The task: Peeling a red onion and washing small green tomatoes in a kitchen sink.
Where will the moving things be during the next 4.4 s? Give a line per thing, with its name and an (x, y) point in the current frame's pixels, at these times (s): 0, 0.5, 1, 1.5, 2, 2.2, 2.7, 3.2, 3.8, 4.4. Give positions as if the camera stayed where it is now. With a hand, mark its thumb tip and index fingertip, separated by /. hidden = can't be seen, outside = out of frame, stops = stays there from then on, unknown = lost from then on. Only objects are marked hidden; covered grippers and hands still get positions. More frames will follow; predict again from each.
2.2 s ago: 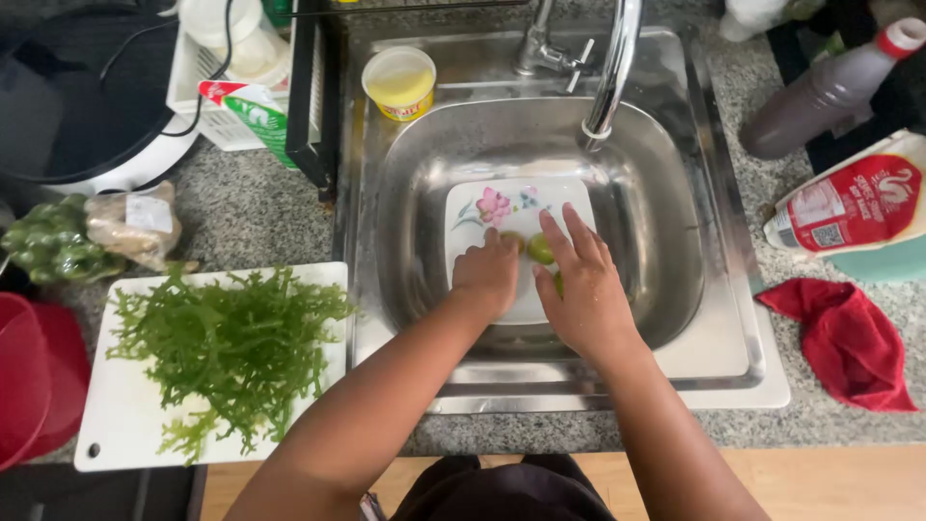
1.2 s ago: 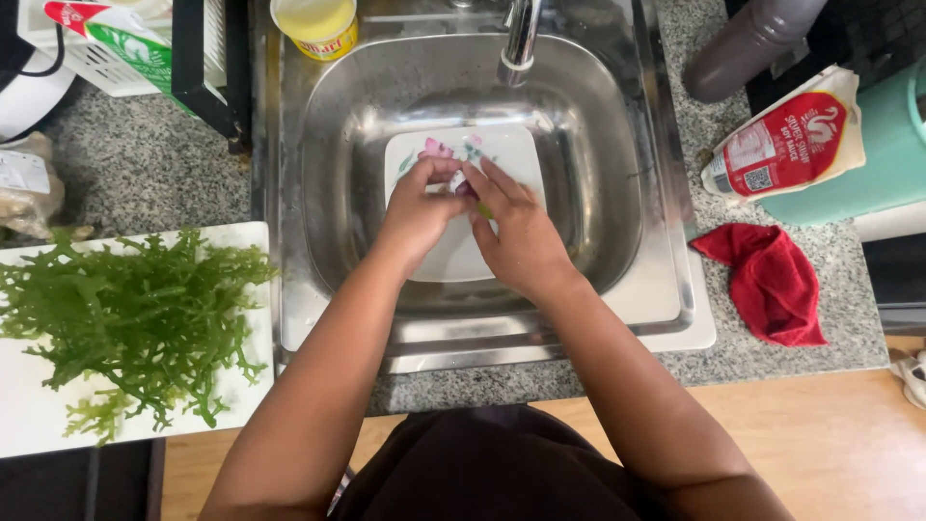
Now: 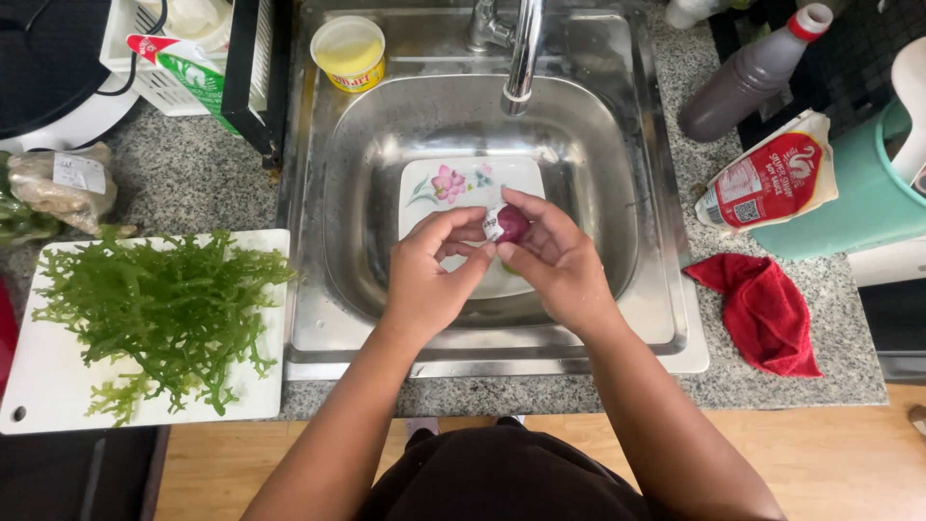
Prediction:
small red onion: (506, 224) (511, 233) (508, 238) (504, 246) (501, 248) stops
left hand: (492, 248)/(485, 215) (488, 246)/(482, 237) (488, 241)/(482, 233) (484, 251)/(480, 244) (479, 253)/(475, 243) (477, 247)/(473, 242) (474, 250)/(472, 244) (473, 250)/(467, 247) (470, 250)/(464, 243) (477, 253)/(469, 251)
right hand: (504, 251)/(507, 197) (503, 256)/(515, 211) (505, 257)/(510, 215) (506, 263)/(506, 230) (500, 264)/(504, 231) (501, 264)/(500, 231) (496, 264)/(497, 234) (497, 264)/(496, 233) (489, 274)/(497, 230) (502, 272)/(499, 231)

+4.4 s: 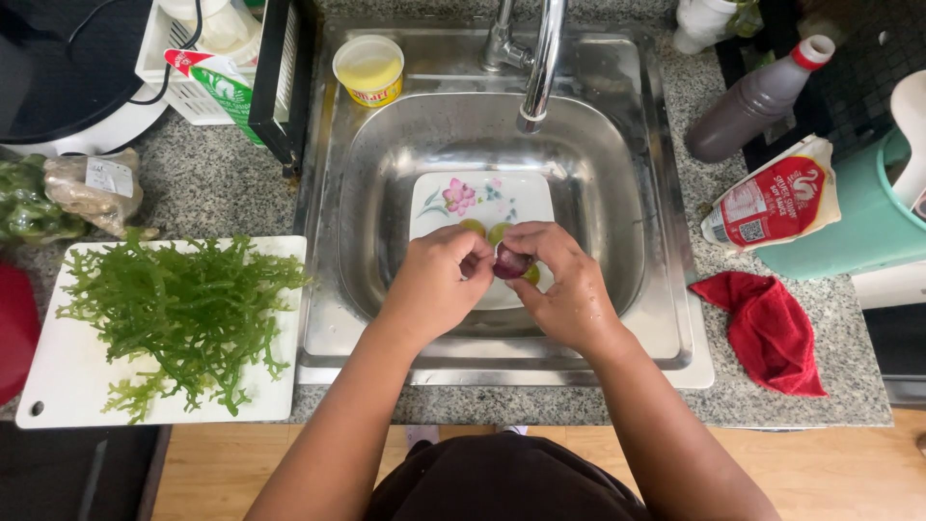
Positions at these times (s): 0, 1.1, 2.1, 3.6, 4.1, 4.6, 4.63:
small red onion: (509, 262) (512, 265) (521, 266) (518, 264) (509, 269) (487, 240) (488, 242)
left hand: (490, 264)/(483, 261) (493, 261)/(489, 258) (507, 268)/(503, 259) (503, 265)/(495, 259) (489, 273)/(486, 263) (482, 244)/(482, 222) (484, 245)/(484, 223)
right hand: (514, 283)/(513, 243) (509, 290)/(513, 244) (519, 290)/(511, 239) (515, 287)/(502, 239) (508, 292)/(498, 242) (510, 253)/(511, 245) (509, 252)/(512, 247)

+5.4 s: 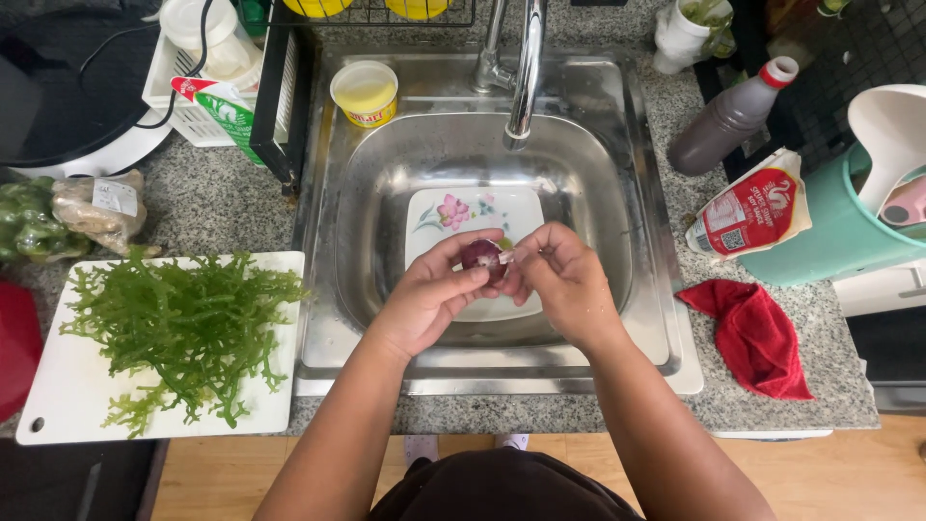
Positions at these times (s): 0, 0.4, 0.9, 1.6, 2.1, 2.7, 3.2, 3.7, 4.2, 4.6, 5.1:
small red onion: (483, 259) (482, 264) (482, 275) (492, 280) (582, 274) (813, 245) (923, 227) outside outside outside outside
left hand: (480, 271)/(498, 237) (456, 261)/(491, 236) (469, 241)/(502, 246) (505, 254)/(513, 253) (591, 248)/(599, 249) (864, 236)/(858, 230) outside outside outside outside outside
right hand: (522, 253)/(520, 258) (556, 228)/(552, 231) (527, 262)/(531, 259) (541, 280)/(562, 266) (645, 273)/(633, 270) (915, 287)/outside outside outside outside outside outside

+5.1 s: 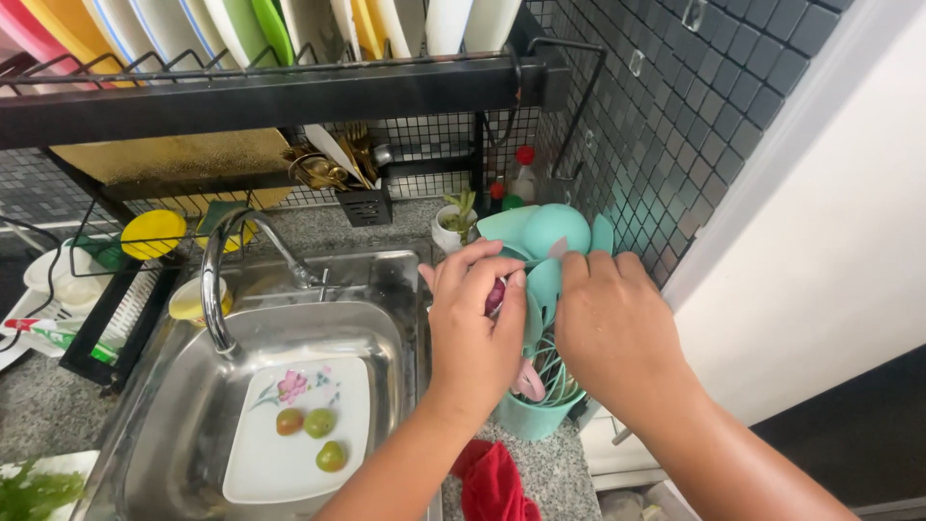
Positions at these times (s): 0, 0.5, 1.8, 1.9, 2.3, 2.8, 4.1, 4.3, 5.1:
small red onion: (495, 295) (492, 293) (488, 301) (489, 301) (484, 297) (484, 303) (472, 306) hidden hidden
purple kitchen knife: hidden hidden (572, 257) (567, 256) (571, 251) (558, 236) (504, 226) (480, 247) (461, 341)
left hand: (517, 279)/(518, 270) (516, 274)/(512, 266) (508, 278)/(507, 272) (512, 278)/(508, 271) (507, 276)/(503, 267) (508, 281)/(504, 273) (504, 290)/(491, 275) (502, 288)/(488, 270) (447, 288)/(433, 261)
right hand: (574, 301)/(581, 285) (571, 288)/(572, 270) (611, 199)/(614, 174) (592, 202)/(612, 171) (576, 247)/(599, 231) (553, 250)/(563, 208) (488, 217)/(477, 179) (478, 258)/(464, 202) (404, 344)/(373, 279)

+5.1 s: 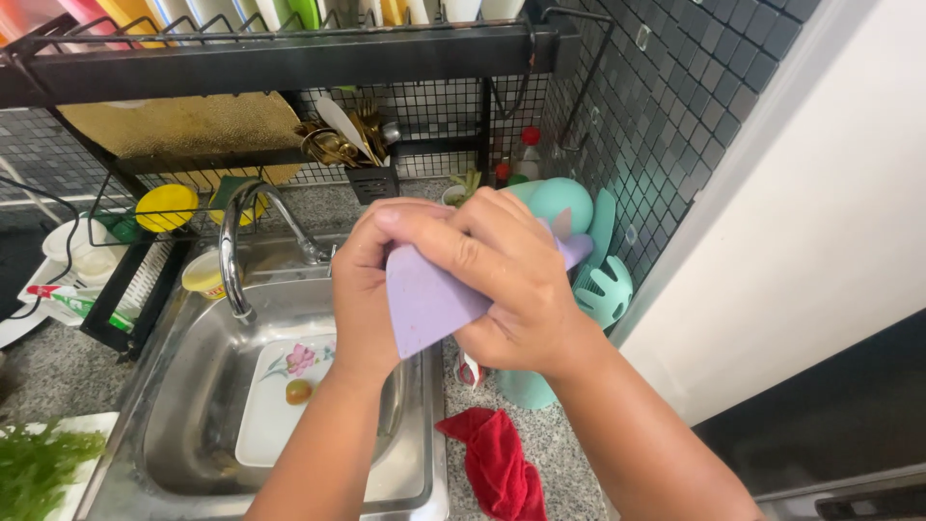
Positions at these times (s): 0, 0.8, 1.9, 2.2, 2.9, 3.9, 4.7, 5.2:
small red onion: hidden (242, 344) (271, 415) (240, 419) (193, 443) (191, 467) (171, 456) (203, 421)
purple kitchen knife: (470, 287) (323, 372) (272, 398) (240, 403) (216, 446) (238, 454) (207, 472) (239, 467)
left hand: (453, 248)/(442, 222) (283, 325)/(280, 322) (278, 394)/(276, 384) (250, 397)/(247, 394) (199, 410)/(208, 410) (194, 438)/(216, 438) (172, 423)/(189, 423) (181, 407)/(194, 401)
right hand: (415, 289)/(394, 217) (247, 420)/(132, 405) (232, 334)/(224, 311) (223, 376)/(230, 337) (206, 403)/(218, 381) (222, 436)/(227, 425) (171, 429)/(188, 426) (220, 421)/(235, 441)

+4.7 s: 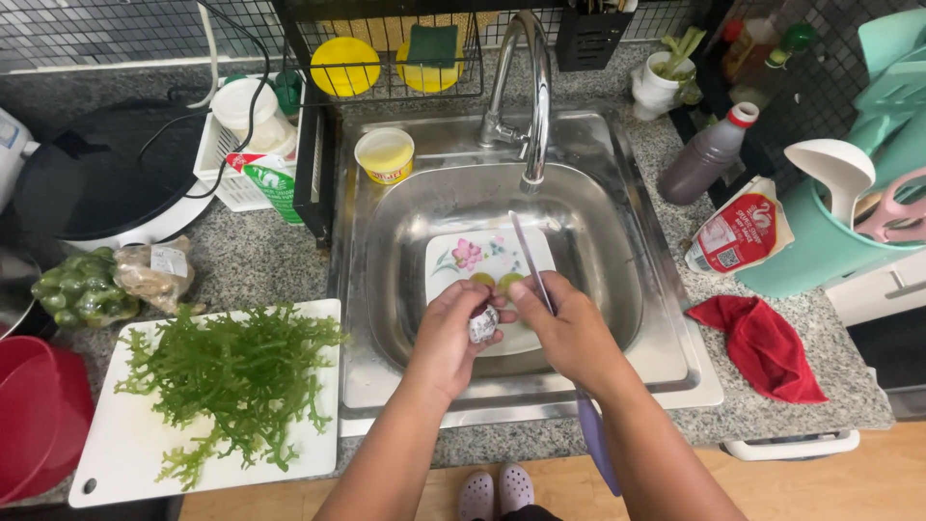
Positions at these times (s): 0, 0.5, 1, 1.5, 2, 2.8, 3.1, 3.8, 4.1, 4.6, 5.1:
small red onion: (482, 321) (501, 289) (514, 270) (516, 275) (509, 268) (500, 262) (502, 262) (498, 272) (502, 268) (501, 264) (494, 273)
purple kitchen knife: (563, 336) (561, 335) (580, 314) (582, 312) (557, 310) (554, 313) (552, 313) (585, 323) (555, 323) (552, 326) (566, 331)
left hand: (481, 288)/(492, 289) (474, 273)/(486, 267) (487, 262)/(492, 265) (483, 257)/(492, 261) (487, 261)/(486, 257) (489, 256)/(488, 264) (486, 259)/(488, 258) (470, 260)/(480, 258) (470, 256)/(490, 257) (472, 258)/(488, 256) (470, 266)/(483, 267)
right hand: (517, 290)/(507, 290) (543, 287)/(531, 311) (566, 278)/(534, 249) (561, 282)/(537, 251) (535, 320)/(536, 258) (527, 322)/(521, 260) (527, 314)/(520, 266) (558, 281)/(542, 256) (534, 333)/(529, 262) (528, 319)/(521, 265) (553, 285)/(528, 271)

